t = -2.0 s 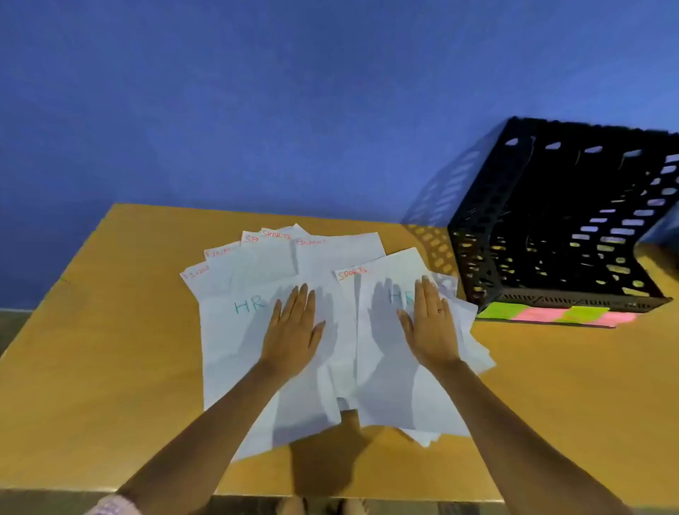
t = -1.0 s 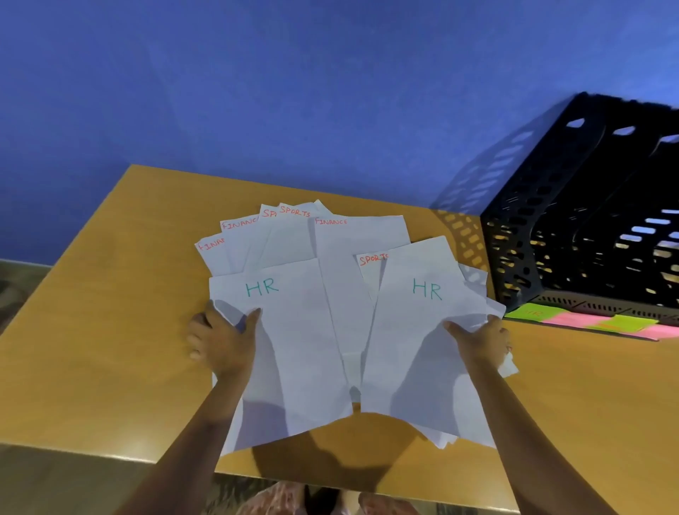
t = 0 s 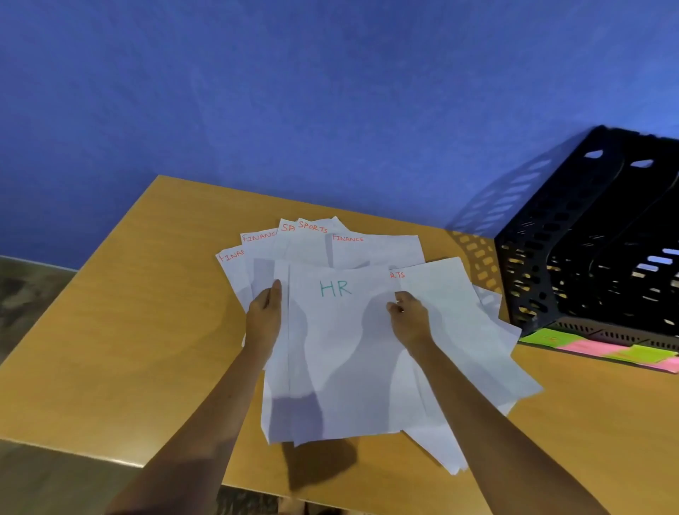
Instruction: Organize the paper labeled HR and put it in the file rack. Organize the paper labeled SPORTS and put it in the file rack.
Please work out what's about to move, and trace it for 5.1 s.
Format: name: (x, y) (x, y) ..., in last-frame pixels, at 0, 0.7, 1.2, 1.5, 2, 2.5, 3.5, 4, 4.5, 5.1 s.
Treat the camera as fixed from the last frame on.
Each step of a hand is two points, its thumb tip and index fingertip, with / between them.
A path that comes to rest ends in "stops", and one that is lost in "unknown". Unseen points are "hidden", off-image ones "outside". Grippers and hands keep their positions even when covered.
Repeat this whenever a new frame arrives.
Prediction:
white papers labeled HR: (339, 354) (360, 290) (402, 258) (408, 249) (472, 263) outside outside (628, 233) (590, 255) (579, 263)
left hand: (279, 284)/(279, 309) (326, 242)/(330, 232) (378, 243)/(375, 225) (381, 236)/(374, 227) (440, 220)/(438, 209) (553, 286)/(551, 286) (578, 304)/(544, 283) (571, 308)/(543, 286) (544, 324)/(526, 303) (408, 329)/(393, 317)
right hand: (394, 304)/(393, 302) (392, 276)/(392, 268) (418, 259)/(439, 244) (432, 247)/(446, 239) (596, 190)/(617, 221) outside outside outside (617, 252)/(636, 244) (448, 330)/(463, 310)

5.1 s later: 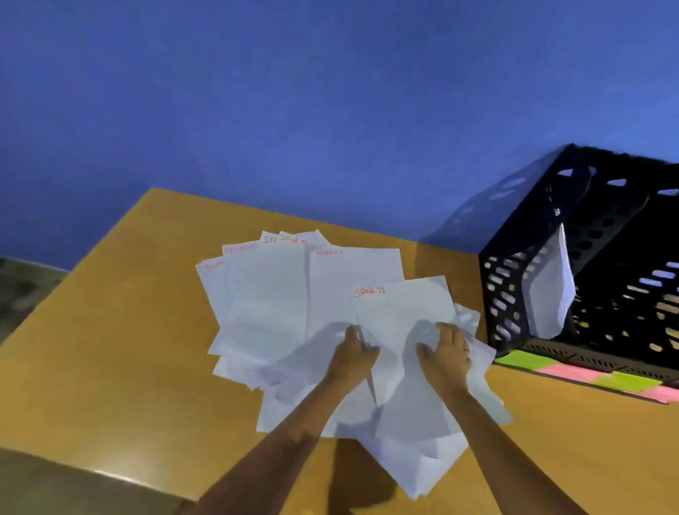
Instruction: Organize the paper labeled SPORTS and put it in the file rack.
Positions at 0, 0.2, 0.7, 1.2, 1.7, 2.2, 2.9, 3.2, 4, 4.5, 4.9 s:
white papers labeled SPORTS: (408, 356) (410, 353) (353, 298) (330, 316) (330, 314) (336, 315) (332, 319) (342, 312) (363, 238) (369, 257) (396, 241)
left hand: (377, 345)/(364, 332) (387, 356)/(381, 350) (305, 286)/(311, 287) (265, 282)/(257, 293) (262, 278)/(258, 279) (210, 204)/(216, 204) (282, 302)/(286, 281) (289, 274)/(274, 271) (340, 234)/(332, 216) (334, 250)/(334, 246) (367, 230)/(355, 204)
right hand: (421, 348)/(438, 328) (417, 342)/(444, 323) (387, 300)/(389, 291) (368, 311)/(368, 315) (369, 310)/(369, 315) (369, 309)/(370, 313) (380, 293)/(370, 300) (372, 308)/(371, 300) (369, 247)/(386, 243) (377, 265)/(394, 260) (442, 225)/(444, 221)

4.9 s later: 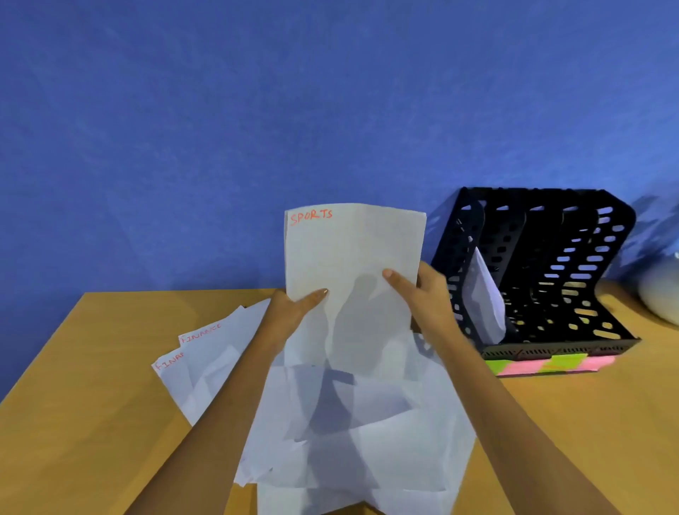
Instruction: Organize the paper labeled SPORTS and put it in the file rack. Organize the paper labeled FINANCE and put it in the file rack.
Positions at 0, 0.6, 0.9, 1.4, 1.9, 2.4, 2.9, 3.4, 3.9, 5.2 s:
white papers labeled SPORTS: (352, 292) (523, 257) outside (595, 245) (531, 286) (524, 293) stops
white papers labeled FINANCE: (336, 329) (336, 329) (336, 329) (336, 329) (336, 329) (336, 329) (346, 364) (306, 357) (281, 377) (283, 386)
left hand: (325, 288)/(309, 268) (426, 274)/(429, 288) (475, 323)/(466, 310) (515, 339)/(477, 303) (510, 340)/(474, 309) (379, 356)/(350, 333) (305, 374)/(290, 368) (225, 367)/(213, 362) (195, 365)/(189, 366) (243, 368)/(237, 364)
right hand: (387, 271)/(388, 266) (647, 177)/(657, 199) outside (676, 224)/outside (575, 290)/(570, 294) (449, 297)/(451, 292) (372, 356)/(382, 349) (348, 339)/(350, 347) (328, 361)/(330, 354) (333, 348)/(335, 348)

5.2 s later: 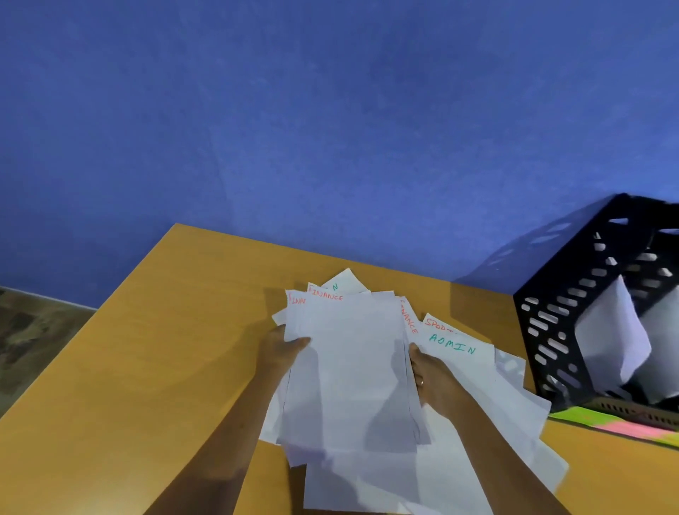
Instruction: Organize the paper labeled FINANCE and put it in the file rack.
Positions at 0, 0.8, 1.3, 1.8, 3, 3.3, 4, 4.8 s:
white papers labeled FINANCE: (352, 372) (352, 356) (341, 364) (345, 366) (334, 391) (333, 375) (426, 275) (402, 308)
left hand: (310, 337)/(303, 330) (309, 303)/(303, 293) (310, 346)/(300, 335) (309, 349)/(294, 336) (304, 358)/(303, 355) (301, 354)/(305, 353) (389, 293)/(373, 266) (373, 299)/(361, 290)
right hand: (409, 344)/(408, 344) (385, 324)/(400, 311) (429, 357)/(441, 350) (417, 361)/(430, 356) (378, 345)/(385, 327) (384, 350)/(395, 337) (422, 304)/(442, 293) (423, 312)/(443, 303)

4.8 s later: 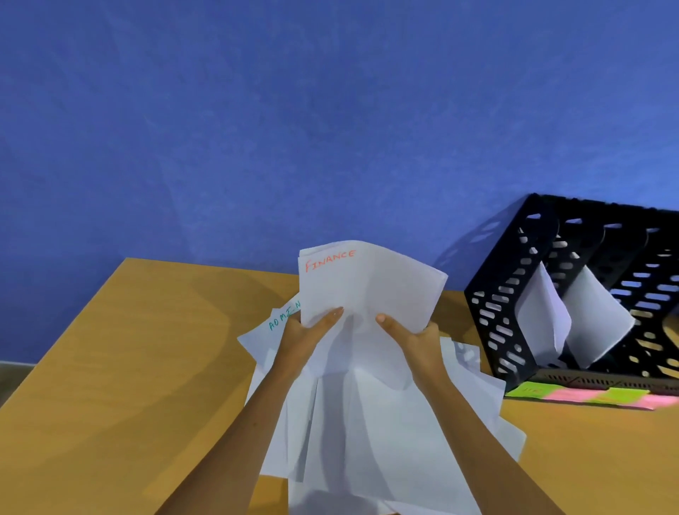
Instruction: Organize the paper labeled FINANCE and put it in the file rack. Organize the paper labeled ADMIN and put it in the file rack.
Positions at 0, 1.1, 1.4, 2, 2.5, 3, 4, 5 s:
white papers labeled FINANCE: (363, 313) (425, 327) (508, 341) outside outside outside (629, 321) (629, 321)
white papers labeled ADMIN: (387, 430) (387, 430) (387, 430) (387, 430) (387, 430) (387, 430) (387, 430) (475, 416)
left hand: (335, 308)/(324, 301) (405, 297)/(389, 269) (489, 302)/(474, 280) (579, 321)/(569, 320) (523, 334)/(504, 322) (525, 338)/(510, 340) (484, 363)/(461, 350) (370, 372)/(355, 387)
right hand: (381, 313)/(399, 304) (507, 257)/(504, 257) (629, 259)/(645, 281) outside outside outside (599, 345)/(612, 339) (456, 385)/(483, 403)

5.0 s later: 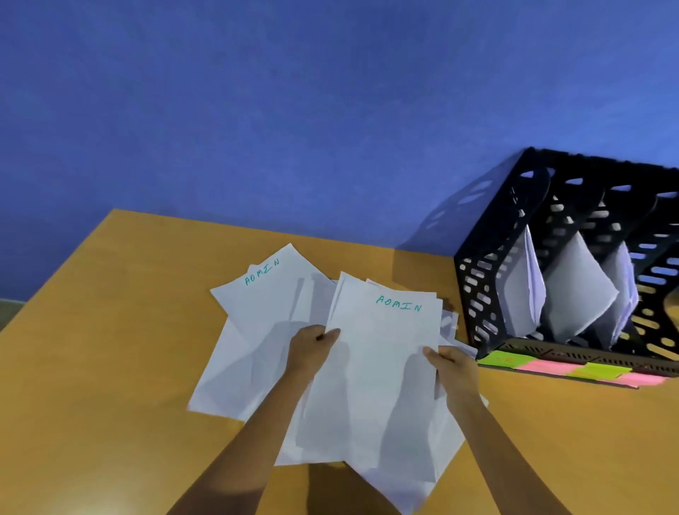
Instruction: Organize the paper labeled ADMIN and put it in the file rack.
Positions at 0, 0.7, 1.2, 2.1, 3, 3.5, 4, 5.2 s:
white papers labeled ADMIN: (377, 377) (385, 373) (376, 363) (344, 362) (350, 361) (344, 355) (357, 345) (384, 288)
left hand: (336, 331)/(317, 344) (305, 329)/(290, 343) (340, 325)/(342, 332) (313, 319)/(315, 315) (210, 259)/(217, 265) (291, 314)/(285, 305) (310, 313)/(300, 302) (359, 283)/(350, 267)
right hand: (425, 349)/(447, 368) (445, 347)/(439, 355) (418, 343)/(417, 334) (388, 342)/(395, 335) (391, 352)/(391, 353) (406, 337)/(396, 337) (396, 346)/(393, 325) (396, 288)/(408, 285)

